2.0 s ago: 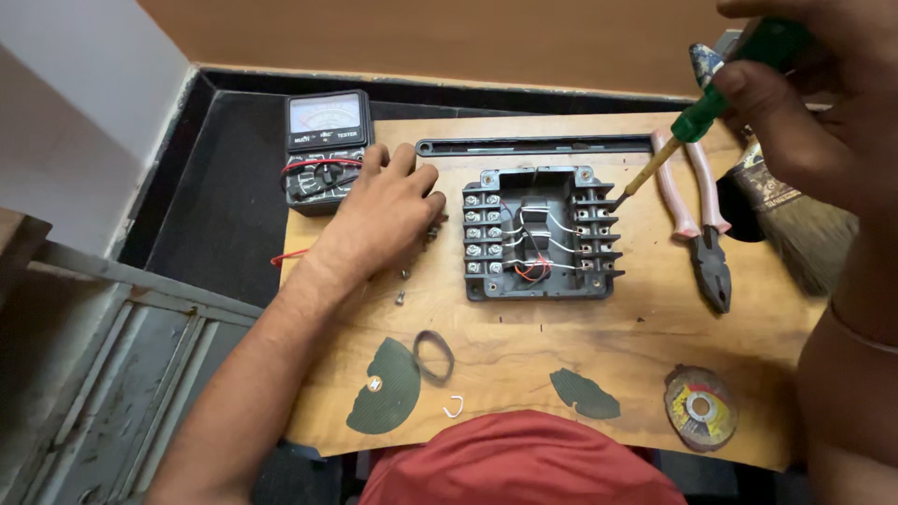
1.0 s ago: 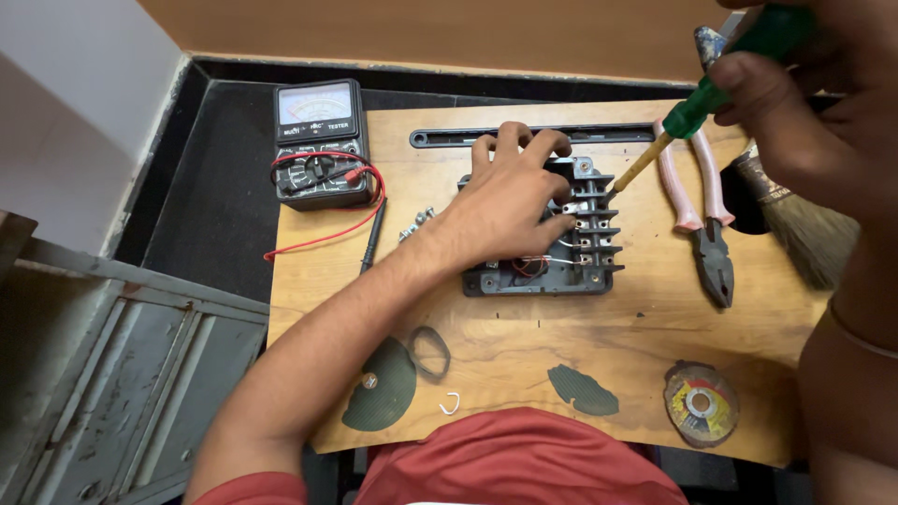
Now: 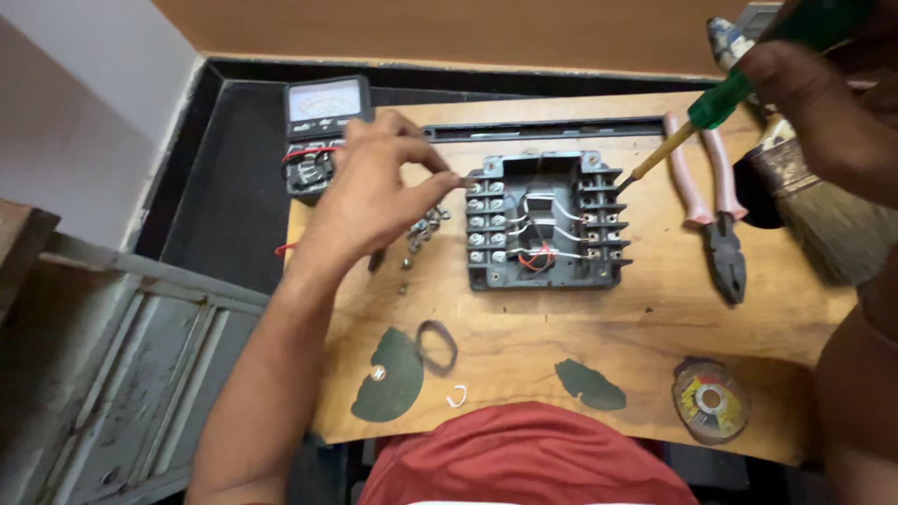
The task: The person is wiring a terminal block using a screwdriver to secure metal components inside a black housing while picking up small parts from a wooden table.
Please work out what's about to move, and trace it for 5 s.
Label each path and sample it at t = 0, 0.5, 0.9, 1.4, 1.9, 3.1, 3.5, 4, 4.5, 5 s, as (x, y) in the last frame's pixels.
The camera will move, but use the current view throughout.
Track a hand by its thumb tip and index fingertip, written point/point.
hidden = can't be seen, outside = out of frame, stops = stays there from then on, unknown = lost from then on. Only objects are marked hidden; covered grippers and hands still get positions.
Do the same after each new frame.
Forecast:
green-handled screwdriver: (713, 108) (734, 118) (750, 129) (712, 137) (705, 139) (685, 143) (682, 145) (713, 144) outside (893, 71)
small metal link plate: (464, 182) (419, 179) (438, 187) stops
small metal link plate: (600, 217) (600, 217) (600, 217) (600, 217) (600, 217) (600, 217) (600, 217) (602, 221) (553, 200) (501, 178)
left hand: (458, 187)/(445, 180) (425, 170)/(420, 161) (436, 169)/(431, 158) (567, 228)/(568, 205) (572, 228)/(575, 212) (577, 236)/(579, 207) (573, 235)/(573, 207) (575, 232)/(575, 202) (614, 217)/(629, 222) (647, 199)/(656, 203)
right hand: (759, 64)/(749, 105) (778, 69)/(769, 75) (779, 85)/(777, 69) (752, 83)/(759, 38) (744, 97)/(749, 50) (734, 97)/(743, 52) (729, 102)/(740, 56) (750, 110)/(749, 68) (818, 99)/(825, 67) (799, 97)/(810, 63)

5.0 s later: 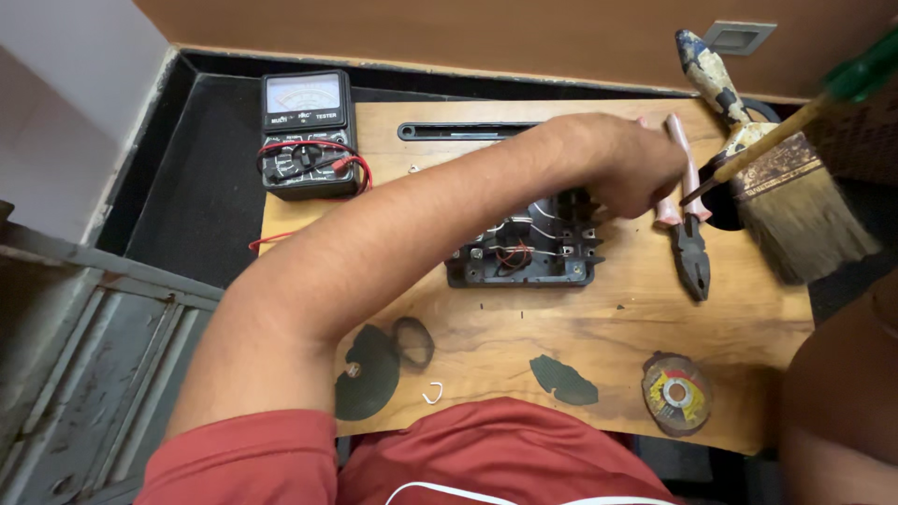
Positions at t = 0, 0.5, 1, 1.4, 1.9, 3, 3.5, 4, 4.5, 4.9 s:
green-handled screwdriver: (847, 83) (832, 121) (801, 120) (708, 131) (683, 151) (764, 137) (772, 142) (715, 160) (677, 169) (682, 178)
small metal link plate: (479, 172) (427, 147) (421, 175) stops
small metal link plate: (581, 237) (581, 237) (581, 237) (581, 237) (589, 238) hidden (435, 164) (434, 168) stops
small metal link plate: (578, 251) (578, 251) (578, 251) (578, 251) (578, 251) (578, 251) (578, 251) (578, 251) (578, 251) (598, 251)
left hand: (621, 197)/(629, 202) (438, 128)/(453, 119) (444, 145)/(444, 142) (568, 241)/(597, 206) (574, 238)/(606, 224) (613, 210)/(634, 210) (437, 160)/(440, 147) (497, 139)/(486, 125) (563, 218)/(596, 222) (594, 239)/(609, 246)
right hand: (763, 104)/(774, 72) (755, 88)/(770, 52) (749, 87)/(770, 44) (739, 84)/(772, 25) (709, 108)/(732, 51) (803, 100)/(797, 75) (784, 90)/(795, 58) (755, 114)/(774, 59) (709, 135)/(727, 77) (708, 146)/(728, 92)

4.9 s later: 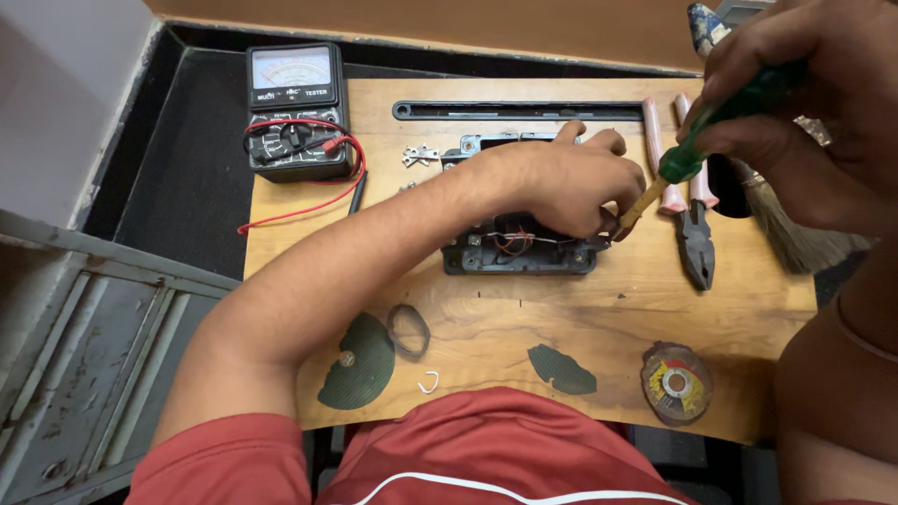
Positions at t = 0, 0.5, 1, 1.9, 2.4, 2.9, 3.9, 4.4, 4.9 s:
green-handled screwdriver: (682, 161) (761, 154) (783, 150) (785, 94) (693, 100) (634, 107) (567, 136) (586, 118) (575, 119)
black terminal block housing: (519, 219) (519, 219) (519, 219) (510, 203) (564, 226) (567, 229) (576, 231) stops
small metal link plate: (595, 238) hidden hidden hidden (408, 151) stops
left hand: (591, 227)/(606, 235) (609, 229)/(621, 229) (419, 82)/(423, 84) (460, 267)/(494, 111) (526, 311)/(524, 154) (525, 306)/(522, 161) (526, 304)/(524, 159) (557, 170)/(575, 146) (565, 194)/(574, 142)
right hand: (709, 129)/(732, 72) (753, 121)/(772, 84) (761, 93)/(777, 68) (765, 63)/(782, 48) (712, 28)/(733, 17) (695, 9)/(704, 14) (591, 47)/(599, 80) (647, 44)/(607, 48) (608, 94)/(587, 52)

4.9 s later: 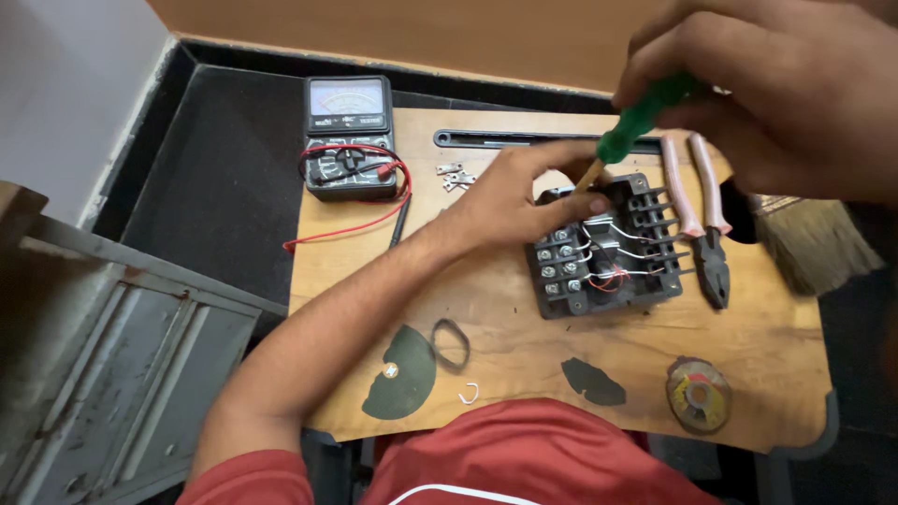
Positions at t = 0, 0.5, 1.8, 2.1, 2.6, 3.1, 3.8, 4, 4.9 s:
green-handled screwdriver: (617, 143) (625, 146) (622, 141) (639, 138) (632, 142) (606, 127) (555, 93) (547, 90) (455, 40)
left hand: (600, 210)/(607, 164) (614, 208)/(613, 148) (615, 197)/(605, 171) (610, 190)/(614, 169) (603, 194)/(596, 166) (601, 181)/(593, 160) (574, 150)/(564, 136) (568, 146)/(558, 135) (496, 87)/(488, 76)
right hand: (657, 122)/(642, 85) (646, 128)/(633, 82) (636, 133)/(644, 84) (644, 143)/(643, 76) (653, 136)/(664, 59) unknown

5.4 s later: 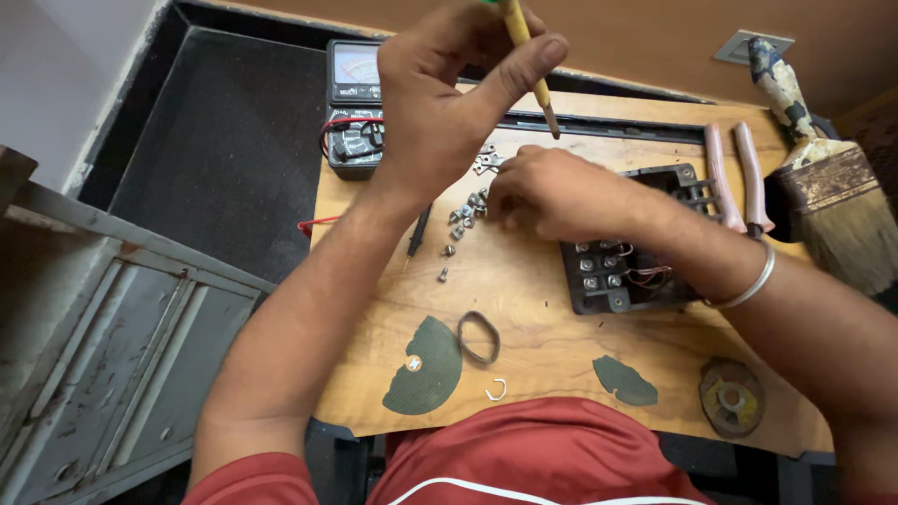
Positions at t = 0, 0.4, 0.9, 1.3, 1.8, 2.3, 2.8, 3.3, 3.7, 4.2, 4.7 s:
green-handled screwdriver: (511, 8) (506, 2) (494, 5) (683, 147) (700, 145) (697, 148) (700, 178) (707, 141) (705, 146) (686, 159) (690, 153)
left hand: (553, 54)/(542, 40) (557, 62)/(546, 43) (563, 68)/(551, 51) (673, 193)/(659, 169) (674, 203)/(665, 167) (668, 201)/(659, 166) (614, 256)/(634, 178) (648, 195)/(667, 158) (659, 190)/(667, 168) (677, 205)/(674, 177) (678, 202)/(675, 164)
right hand: (514, 224)/(495, 217) (502, 226)/(487, 217) (577, 214)/(578, 190) (804, 88)/(718, 72) (845, 70)/(742, 96) (867, 85)/(751, 139) (885, 70)/(779, 164) (827, 41)/(778, 62) (738, 112)/(751, 71) (723, 173)/(734, 74) (743, 139)/(740, 73)

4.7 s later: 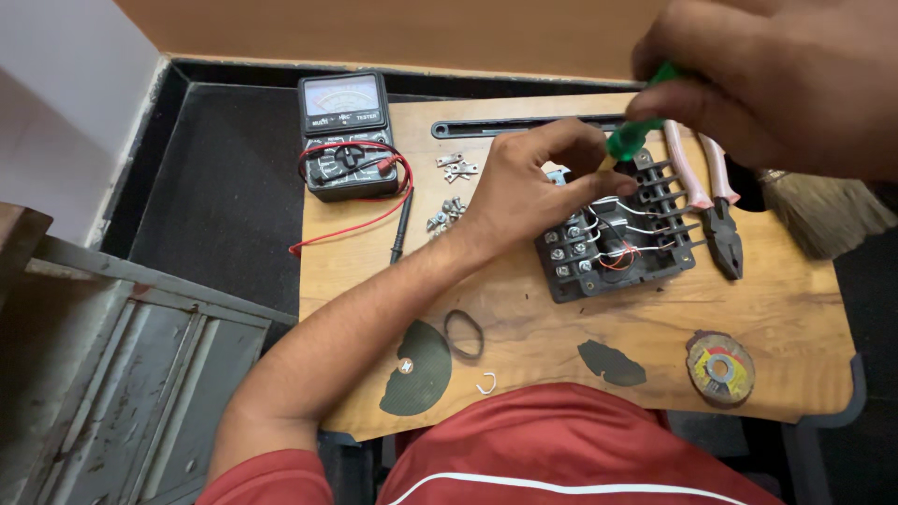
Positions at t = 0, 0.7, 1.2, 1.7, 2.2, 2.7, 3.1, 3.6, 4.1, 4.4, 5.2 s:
green-handled screwdriver: (627, 139) (632, 150) (631, 144) (631, 141) (613, 135) (619, 135) (575, 107) (553, 92) (530, 77) (520, 74) (461, 43)
left hand: (624, 186)/(617, 151) (625, 182)/(627, 155) (625, 189)/(624, 158) (620, 187)/(626, 152) (619, 178)/(624, 147) (614, 173)/(620, 142) (583, 153)/(586, 133) (568, 136)/(569, 115) (550, 125)/(550, 99) (542, 119)/(542, 92) (499, 84)/(491, 57)
right hand: (669, 120)/(658, 62) (665, 123)/(649, 66) (646, 113)/(637, 73) (654, 118)/(645, 85) (654, 107)/(628, 53) (699, 80)/(656, 41) (603, 194)/(600, 167) (573, 209)/(588, 187) (574, 215)/(584, 204) (585, 211)/(592, 204) (486, 241)/(469, 233)

